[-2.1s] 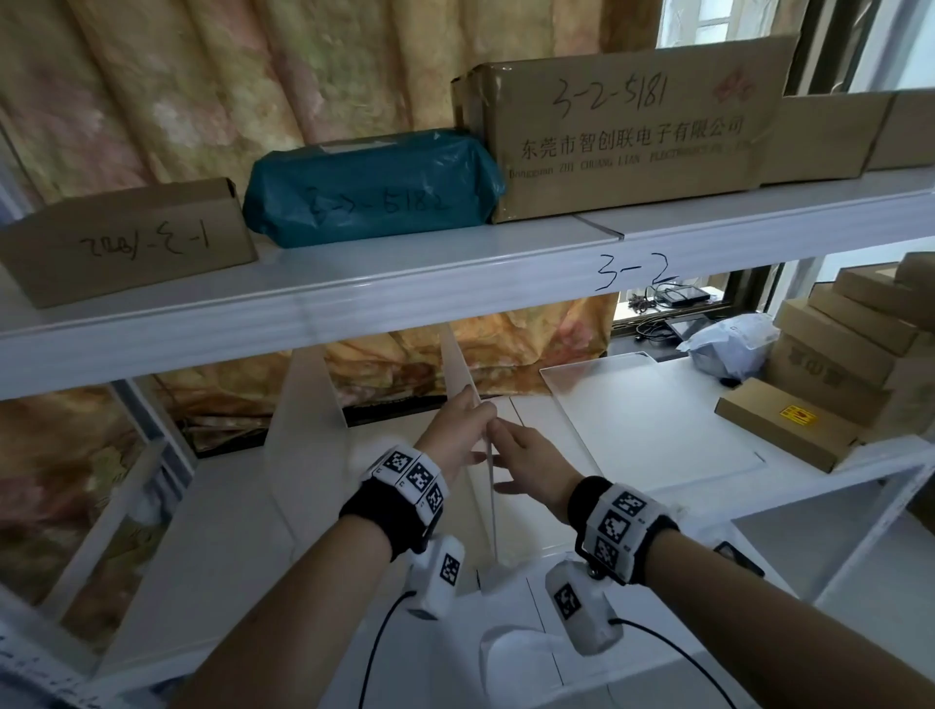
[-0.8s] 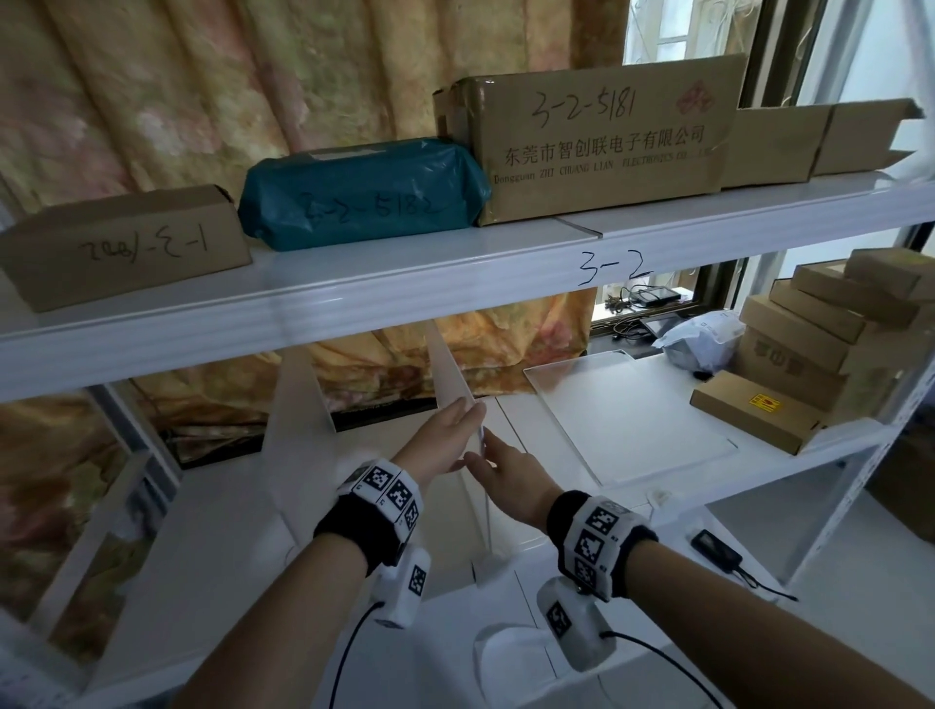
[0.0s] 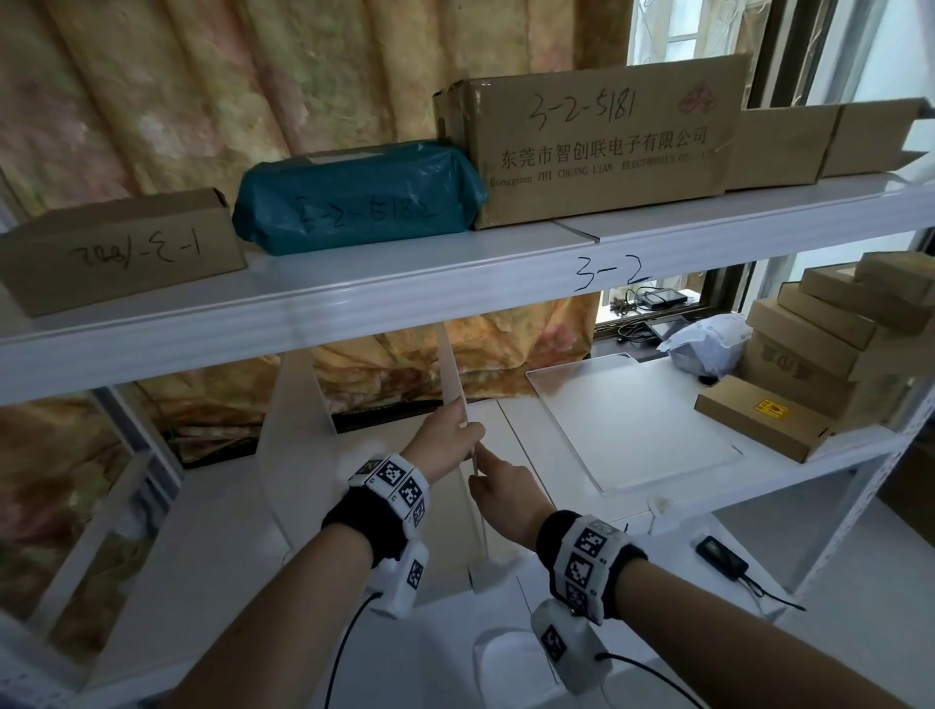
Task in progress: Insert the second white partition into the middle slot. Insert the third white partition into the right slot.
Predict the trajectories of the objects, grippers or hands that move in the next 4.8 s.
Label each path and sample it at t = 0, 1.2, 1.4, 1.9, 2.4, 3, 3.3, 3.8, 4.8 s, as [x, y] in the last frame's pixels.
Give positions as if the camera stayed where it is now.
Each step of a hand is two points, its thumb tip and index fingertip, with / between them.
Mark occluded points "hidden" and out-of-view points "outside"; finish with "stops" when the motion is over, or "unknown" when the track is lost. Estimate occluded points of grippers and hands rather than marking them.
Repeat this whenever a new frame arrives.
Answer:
small white plastic slot clip: [660, 506] [660, 506] [660, 506] [660, 506] [660, 506] [658, 508] [659, 507] [646, 508] [639, 509]
left hand: [479, 426]/[476, 429] [492, 422]/[478, 416] [504, 415]/[471, 382] [607, 361]/[578, 348] [642, 458]/[624, 454] [624, 521]/[612, 511] stops
right hand: [476, 476]/[470, 438] [469, 481]/[473, 437] [471, 479]/[483, 430] [570, 435]/[565, 421] [674, 478]/[661, 473] [679, 504]/[672, 501] [676, 505]/[675, 499] [659, 508]/[671, 497] [649, 509]/[673, 495]

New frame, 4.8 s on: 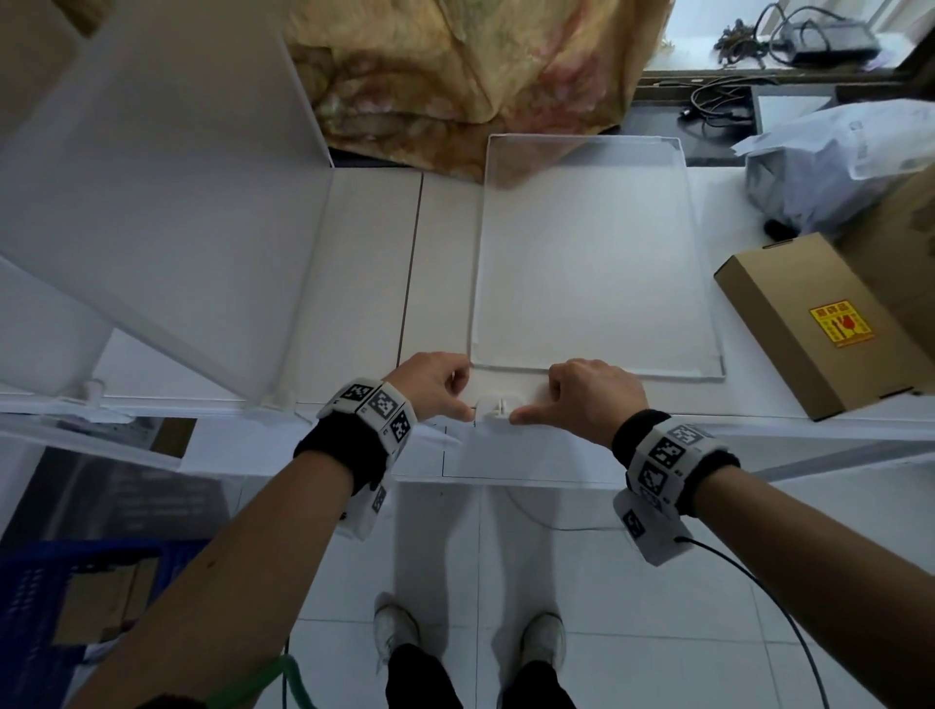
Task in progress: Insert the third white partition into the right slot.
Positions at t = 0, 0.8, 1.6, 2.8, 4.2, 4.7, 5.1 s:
white translucent partition panel: [592, 251] [593, 256] [624, 223] [524, 207] [529, 202] stops
left hand: [471, 415]/[458, 392] [475, 326]/[474, 329] [610, 103]/[615, 166] [531, 326]/[530, 258] [527, 333]/[532, 261] [511, 343]/[522, 267] [525, 320]/[528, 253]
right hand: [509, 417]/[564, 406] [566, 387]/[590, 323] [654, 187]/[650, 154] [528, 188]/[514, 106] [548, 199]/[542, 122] [515, 181]/[537, 21] [509, 157]/[520, 30]

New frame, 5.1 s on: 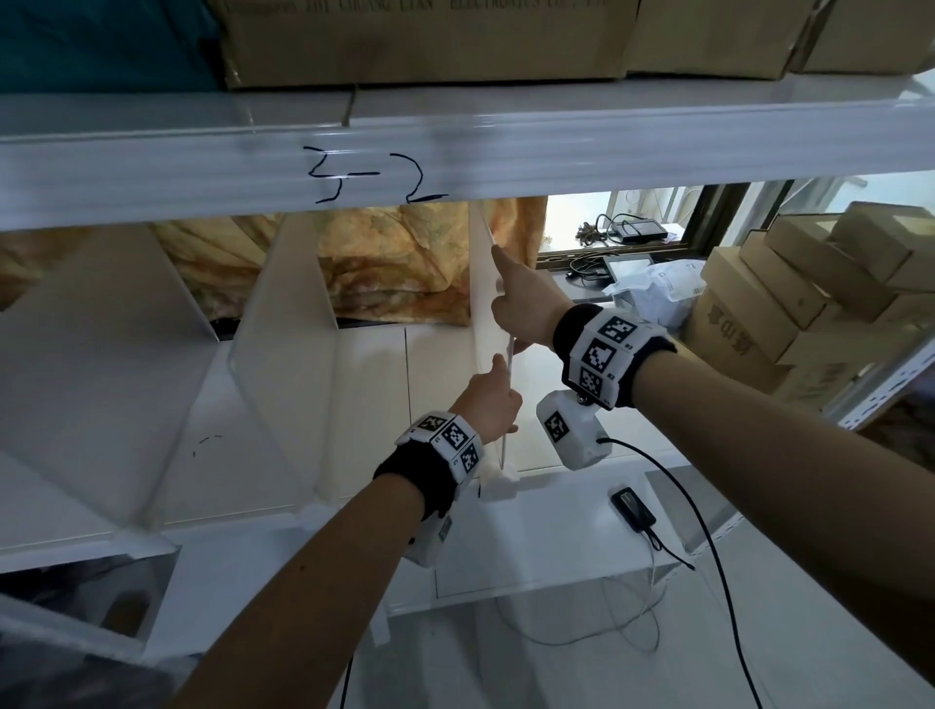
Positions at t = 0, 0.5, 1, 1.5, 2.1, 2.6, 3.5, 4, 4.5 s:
left hand: [511, 390]/[503, 356] [512, 392]/[507, 356] [510, 402]/[508, 363] [515, 425]/[507, 378] [511, 421]/[504, 371] [505, 415]/[497, 379] [510, 413]/[497, 362] [500, 295]/[512, 299] [498, 295]/[498, 304]
right hand: [498, 306]/[491, 258] [503, 307]/[495, 263] [505, 309]/[494, 265] [511, 339]/[500, 278] [503, 335]/[495, 272] [501, 337]/[485, 273] [476, 332]/[502, 276] [496, 302]/[485, 279] [491, 310]/[475, 294]

